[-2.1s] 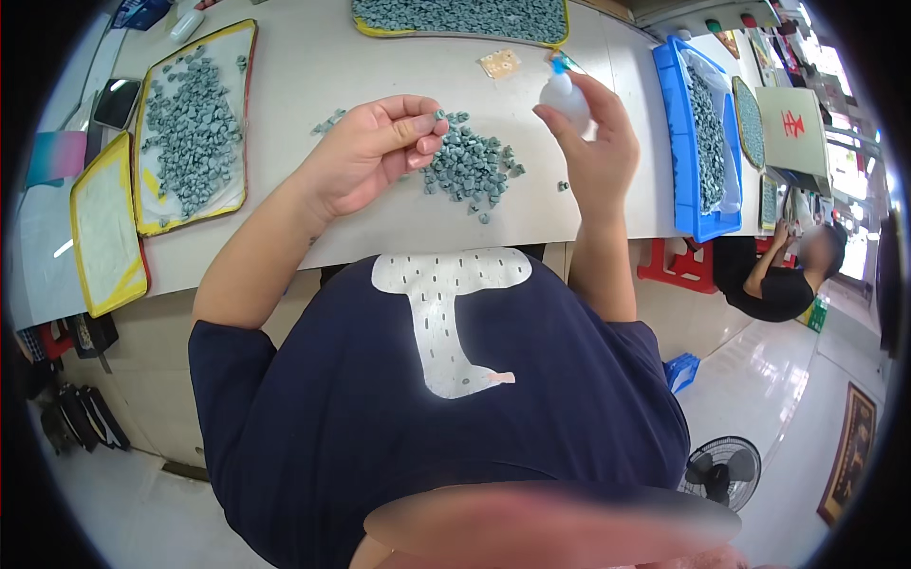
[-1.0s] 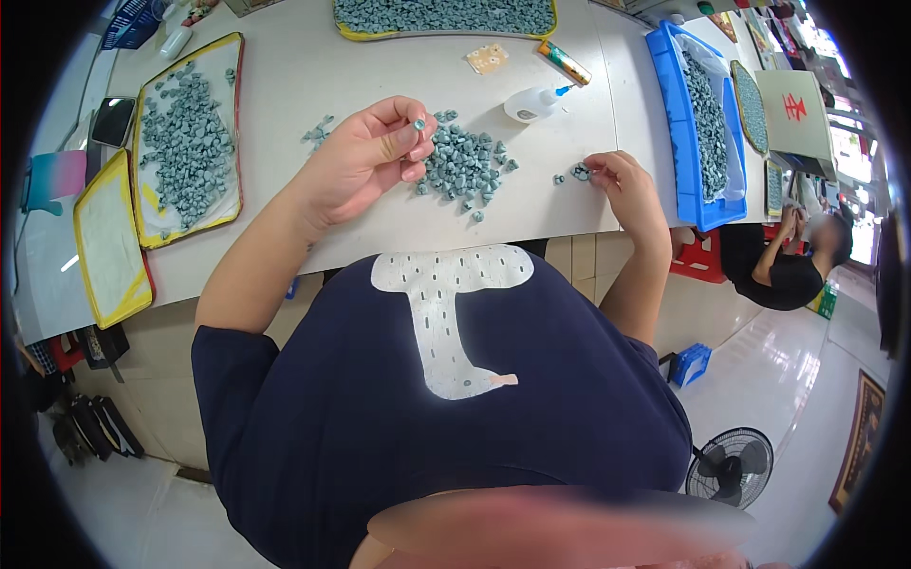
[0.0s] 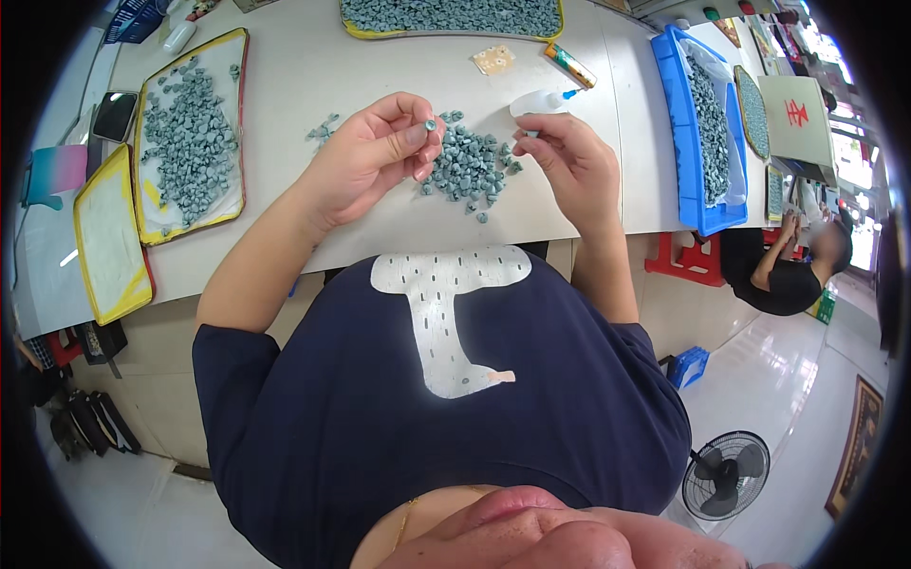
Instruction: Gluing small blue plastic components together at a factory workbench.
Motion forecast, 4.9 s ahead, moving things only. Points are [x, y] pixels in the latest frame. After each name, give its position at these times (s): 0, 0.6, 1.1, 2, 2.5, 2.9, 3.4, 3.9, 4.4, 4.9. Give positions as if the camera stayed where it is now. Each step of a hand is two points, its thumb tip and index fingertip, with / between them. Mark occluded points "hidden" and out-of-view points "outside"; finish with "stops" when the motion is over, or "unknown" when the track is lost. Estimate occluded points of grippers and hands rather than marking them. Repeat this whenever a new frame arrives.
small blue plastic component: [430, 125] [441, 126] [445, 131] [447, 135] [444, 136] hidden hidden hidden hidden hidden
small blue plastic component: [530, 134] [465, 116] [459, 123] [454, 134] [450, 136] hidden hidden hidden hidden hidden
left hand: [422, 127]/[427, 124] [422, 129]/[437, 121] [426, 132]/[438, 126] [430, 145]/[434, 136] [423, 154]/[433, 137] [455, 142]/[462, 129] [370, 145]/[367, 121] [391, 143]/[388, 110] [414, 130]/[414, 109] [398, 112]/[399, 104]
right hand: [528, 138]/[522, 120] [474, 127]/[465, 103] [473, 135]/[467, 114] [459, 145]/[464, 128] [457, 152]/[454, 133] [715, 430]/[783, 378] [777, 449]/[791, 449] [787, 436]/[794, 439] [775, 440]/[783, 444] [748, 445]/[755, 451]

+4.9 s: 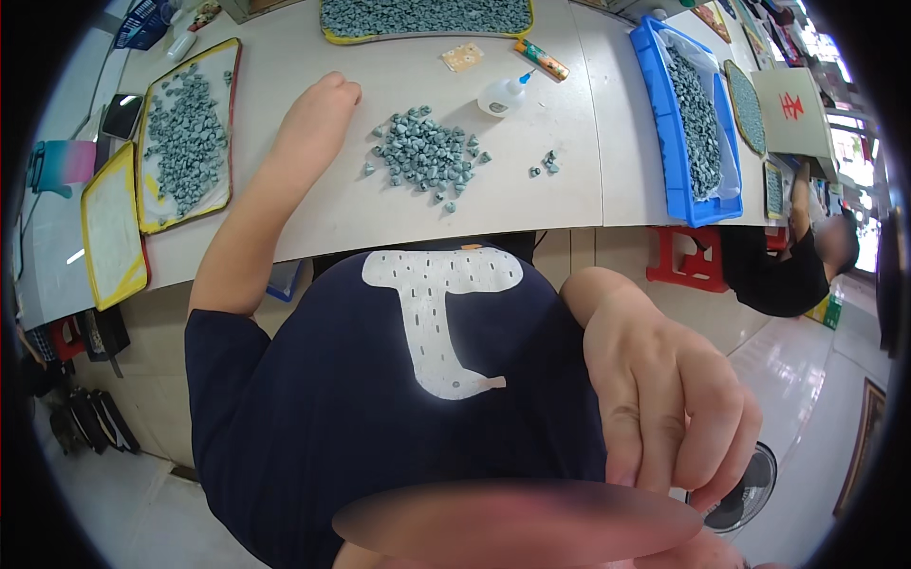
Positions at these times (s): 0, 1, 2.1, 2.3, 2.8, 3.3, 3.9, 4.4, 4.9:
white glue bottle with blue nozzle: [501, 95] [501, 95] [501, 95] [501, 95] [501, 95] [484, 100] [455, 112] [447, 113] [517, 90]
small blue plastic component: hidden [347, 87] [373, 117] [364, 111] [371, 108] [360, 103] [330, 107] [326, 108] [340, 108]
left hand: [347, 107]/[350, 100] [336, 86]/[347, 81] [358, 115]/[371, 114] [353, 108]/[362, 110] [361, 104]/[368, 113] [349, 93]/[363, 106] [324, 102]/[329, 118] [320, 102]/[324, 121] [331, 104]/[333, 119]
right hand: [690, 480]/[698, 490] [523, 129]/[525, 116] [396, 126]/[394, 110] [452, 131]/[452, 117] [494, 112]/[505, 92] [448, 101]/[456, 73] [408, 121]/[409, 83] [399, 122]/[393, 87] [465, 92]/[482, 61]

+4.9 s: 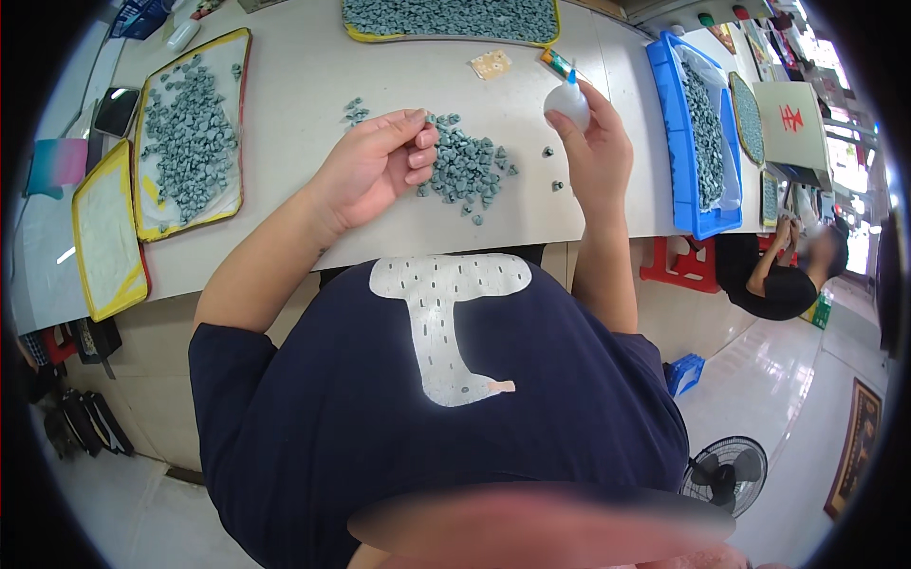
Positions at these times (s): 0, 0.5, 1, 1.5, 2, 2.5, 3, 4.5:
white glue bottle with blue nozzle: [567, 105] [544, 108] [544, 108] [544, 108] [544, 108] [544, 108] [544, 108] [517, 125]
small blue plastic component: [430, 117] [449, 122] [447, 121] [452, 116] [439, 117] [419, 122] [425, 121] hidden
small blue plastic component: hidden hidden [539, 135] [480, 109] [444, 116] [424, 124] [432, 122] hidden
left hand: [420, 111]/[422, 128] [437, 114]/[443, 128] [437, 113]/[446, 122] [438, 111]/[450, 114] [424, 113]/[437, 118] [402, 117]/[413, 125] [410, 127]/[415, 118] [417, 106]/[430, 112]
right hand: [549, 115]/[568, 86] [564, 140]/[576, 126] [533, 139]/[540, 130] [490, 121]/[486, 105] [455, 124]/[453, 108] [427, 129]/[431, 125] [432, 127]/[435, 120] [501, 133]/[514, 99]

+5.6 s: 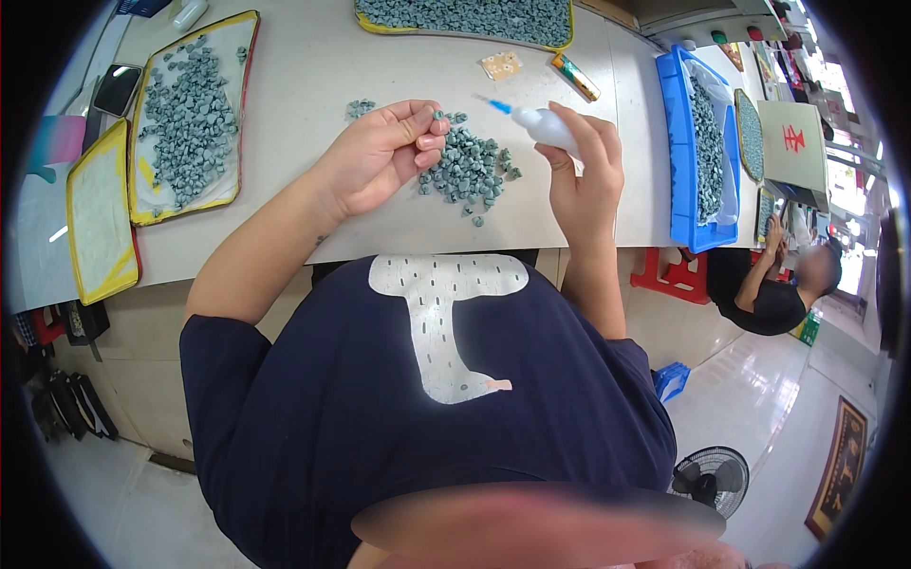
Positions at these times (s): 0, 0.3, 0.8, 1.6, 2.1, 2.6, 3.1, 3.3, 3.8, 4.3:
white glue bottle with blue nozzle: [548, 128] [573, 126] [560, 121] [560, 121] [560, 121] [560, 121] [557, 127] [550, 129] [515, 136] [501, 134]
small blue plastic component: [437, 115] [462, 121] [481, 137] [501, 156] [482, 144] [427, 81] [457, 112] [450, 117] [431, 115] [420, 124]
left hand: [426, 107]/[438, 117] [448, 114]/[461, 119] [469, 131]/[480, 133] [487, 150]/[499, 149] [464, 138]/[476, 138] [409, 87]/[421, 78] [446, 113]/[457, 114] [443, 115]/[452, 119] [422, 113]/[431, 116] [411, 123]/[420, 123]
right hand: [543, 141]/[547, 107] [552, 127]/[573, 100] [591, 156]/[597, 133] [548, 172]/[549, 155] [499, 151]/[496, 135] [619, 149]/[640, 128] [538, 139]/[556, 114] [534, 139]/[552, 105] [517, 153]/[520, 109] [513, 153]/[505, 113]

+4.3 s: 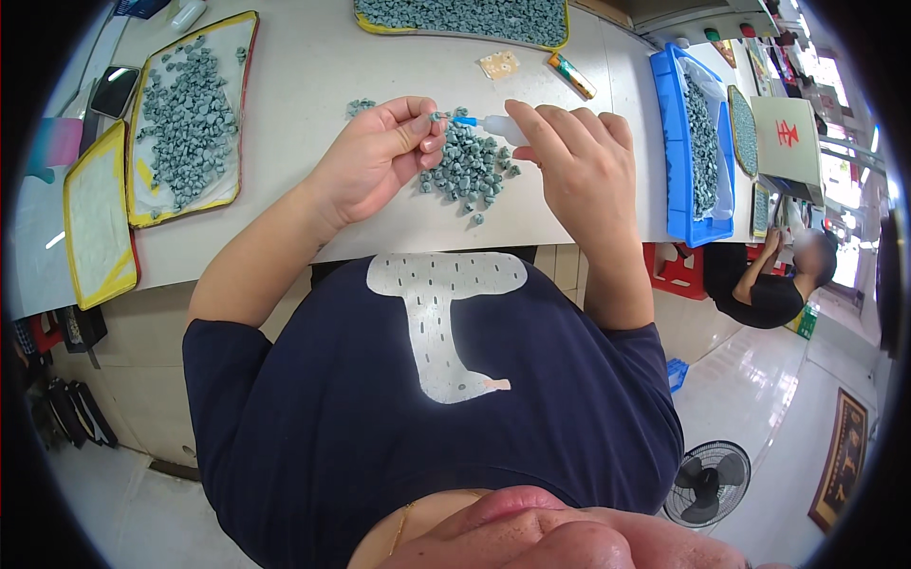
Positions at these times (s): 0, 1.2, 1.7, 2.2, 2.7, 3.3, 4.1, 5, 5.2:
white glue bottle with blue nozzle: [510, 128] [539, 93] [539, 93] [539, 93] [539, 93] [539, 93] [539, 93] [562, 91] [546, 111]
small blue plastic component: [436, 117] [423, 73] [395, 77] [443, 107] [459, 114] [460, 118] hidden hidden hidden
small blue plastic component: hidden hidden hidden [464, 100] [468, 108] [465, 119] hidden hidden hidden
left hand: [427, 115]/[435, 116] [413, 72]/[423, 72] [384, 76]/[394, 79] [428, 105]/[440, 105] [446, 118]/[452, 111] [441, 128]/[448, 112] [433, 139]/[442, 124] [424, 93]/[426, 90] [444, 99]/[455, 107]
right hand: [523, 145]/[517, 107] [497, 115]/[480, 103] [466, 123]/[439, 108] [470, 105]/[461, 92] [477, 118]/[478, 98] [467, 126]/[470, 113] [510, 154]/[505, 134] [535, 81]/[555, 66] [543, 94]/[553, 69]

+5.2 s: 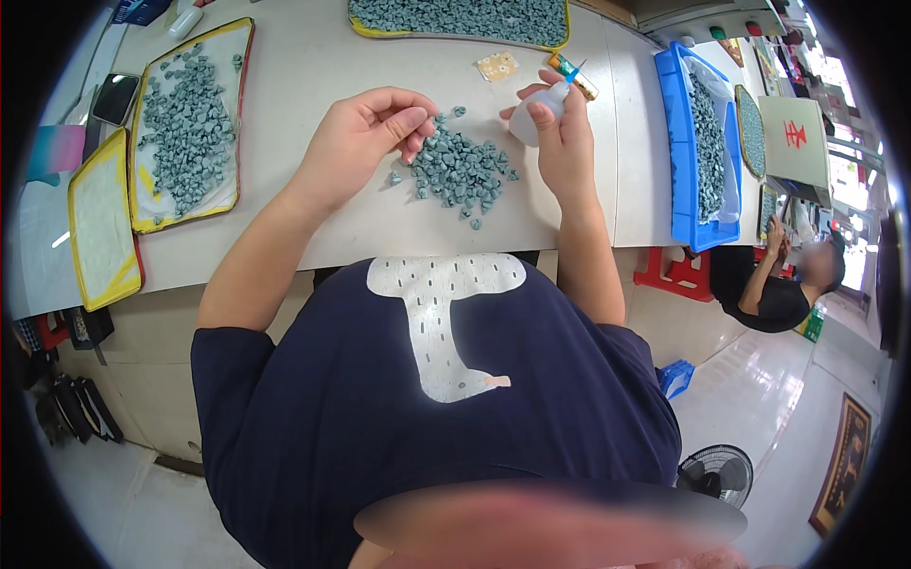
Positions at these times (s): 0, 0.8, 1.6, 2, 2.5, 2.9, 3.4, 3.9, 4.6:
white glue bottle with blue nozzle: [538, 117] [519, 127] [504, 127] [534, 124] [540, 102] [540, 109] [528, 109] stops
small blue plastic component: [431, 118] [417, 117] [412, 121] [410, 122] [433, 129] [486, 127] [478, 134] [460, 138] [433, 147]
right hand: [531, 100]/[543, 72] [506, 145]/[515, 105] [507, 138]/[498, 109] [514, 141]/[526, 105] [521, 119]/[547, 82] [545, 123]/[567, 89] [600, 190]/[604, 177] [583, 165]/[587, 157] [532, 186]/[526, 173]

